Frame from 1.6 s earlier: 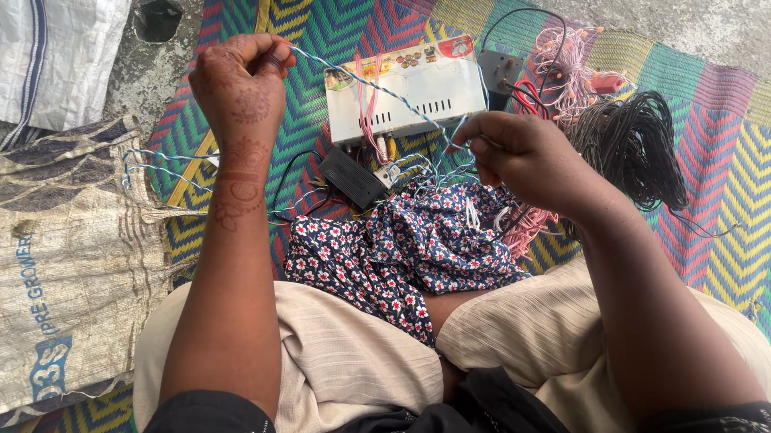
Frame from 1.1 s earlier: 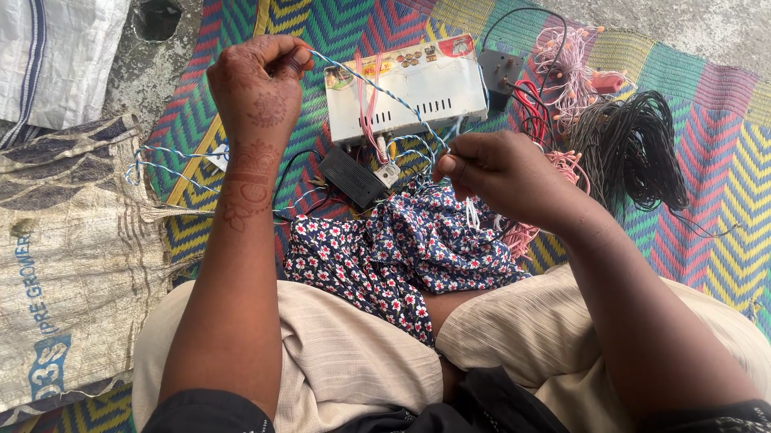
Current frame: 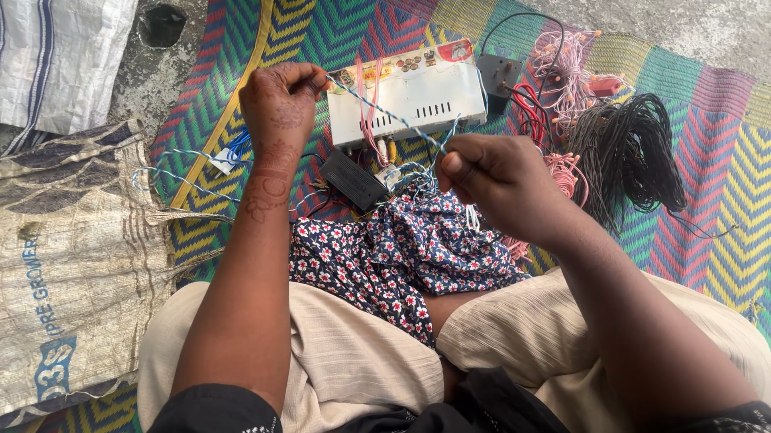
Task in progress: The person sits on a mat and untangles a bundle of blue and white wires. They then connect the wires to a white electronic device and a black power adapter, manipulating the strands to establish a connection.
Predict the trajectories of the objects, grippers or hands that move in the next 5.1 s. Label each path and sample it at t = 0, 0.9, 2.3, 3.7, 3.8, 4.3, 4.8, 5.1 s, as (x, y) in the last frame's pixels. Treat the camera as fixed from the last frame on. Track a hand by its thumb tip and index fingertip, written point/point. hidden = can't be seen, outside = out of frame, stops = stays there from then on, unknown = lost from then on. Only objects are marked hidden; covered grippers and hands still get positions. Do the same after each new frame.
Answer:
blue and white twisted wire: (388, 114) (431, 95) (451, 122) (418, 92) (417, 89) (416, 79) (414, 69) (407, 77)
left hand: (322, 76)/(321, 70) (386, 116)/(396, 96) (444, 133)/(470, 109) (373, 70)/(372, 64) (367, 65)/(368, 59) (352, 57)/(350, 56) (350, 52)/(350, 52) (347, 50)/(346, 50)
right hand: (442, 158)/(449, 187) (461, 136)/(454, 148) (452, 138)/(453, 155) (464, 123)/(459, 138) (463, 123)/(460, 138) (471, 118)/(462, 134) (478, 109)/(466, 127) (470, 120)/(454, 133)

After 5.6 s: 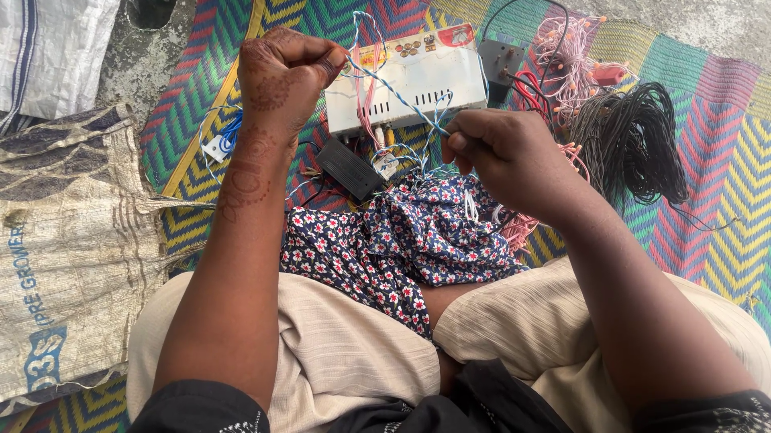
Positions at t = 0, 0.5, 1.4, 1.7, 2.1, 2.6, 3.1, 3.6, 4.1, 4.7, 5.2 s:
blue and white twisted wire: (396, 93) (392, 106) (405, 84) (415, 74) (423, 81) (451, 127) (447, 105) (404, 71) (390, 105) (383, 117) (403, 75)
left hand: (341, 54)/(336, 48) (344, 63)/(340, 56) (347, 54)/(346, 48) (352, 48)/(352, 44) (366, 66)/(364, 63) (436, 131)/(440, 123) (413, 91)/(420, 93) (330, 35)/(325, 31) (331, 57)/(329, 57) (342, 64)/(339, 65) (330, 56)/(324, 53)
right hand: (452, 140)/(456, 151) (443, 161)/(443, 166) (453, 136)/(449, 152) (460, 131)/(452, 148) (465, 128)/(461, 144) (457, 141)/(455, 148) (463, 124)/(463, 140) (478, 119)/(469, 134) (454, 150)/(450, 154) (427, 178)/(424, 170) (466, 117)/(455, 124)

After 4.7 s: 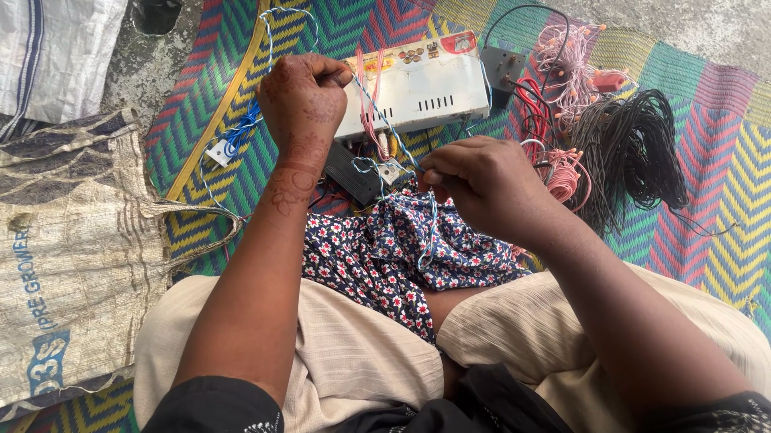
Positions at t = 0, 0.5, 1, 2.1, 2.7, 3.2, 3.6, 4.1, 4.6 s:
blue and white twisted wire: (385, 121) (405, 80) (416, 70) (426, 96) (450, 119) (445, 112) (450, 117) (452, 117) (428, 90)
left hand: (345, 69)/(342, 70) (333, 61)/(328, 58) (344, 60)/(338, 57) (410, 106)/(394, 74) (442, 129)/(443, 121) (423, 104)/(424, 105) (431, 119)/(429, 119) (438, 117)/(431, 119) (391, 74)/(389, 75)
right hand: (429, 182)/(426, 174) (467, 122)/(457, 129) (471, 119)/(460, 126) (471, 122)/(461, 127) (458, 131)/(455, 128) (461, 117)/(464, 112) (468, 110)/(473, 115) (451, 124)/(455, 117) (462, 120)/(455, 120)

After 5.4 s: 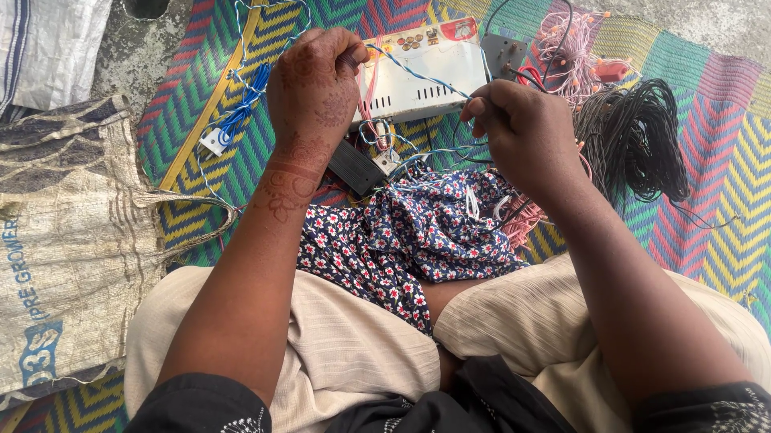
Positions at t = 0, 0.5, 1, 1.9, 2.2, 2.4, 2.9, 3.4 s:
blue and white twisted wire: (418, 76) (414, 82) (409, 84) (405, 89) (403, 97) (397, 106) (397, 114) (401, 95)
left hand: (361, 49)/(355, 52) (358, 51)/(352, 55) (356, 50)/(351, 57) (356, 53)/(353, 61) (355, 58)/(354, 63) (355, 62)/(357, 63) (365, 68)/(362, 69) (358, 49)/(357, 51)
right hand: (478, 99)/(472, 110) (469, 108)/(463, 118) (461, 118)/(460, 124) (453, 127)/(458, 133) (448, 138)/(449, 141) (433, 155)/(440, 152) (428, 163)/(435, 162) (441, 136)/(451, 148)

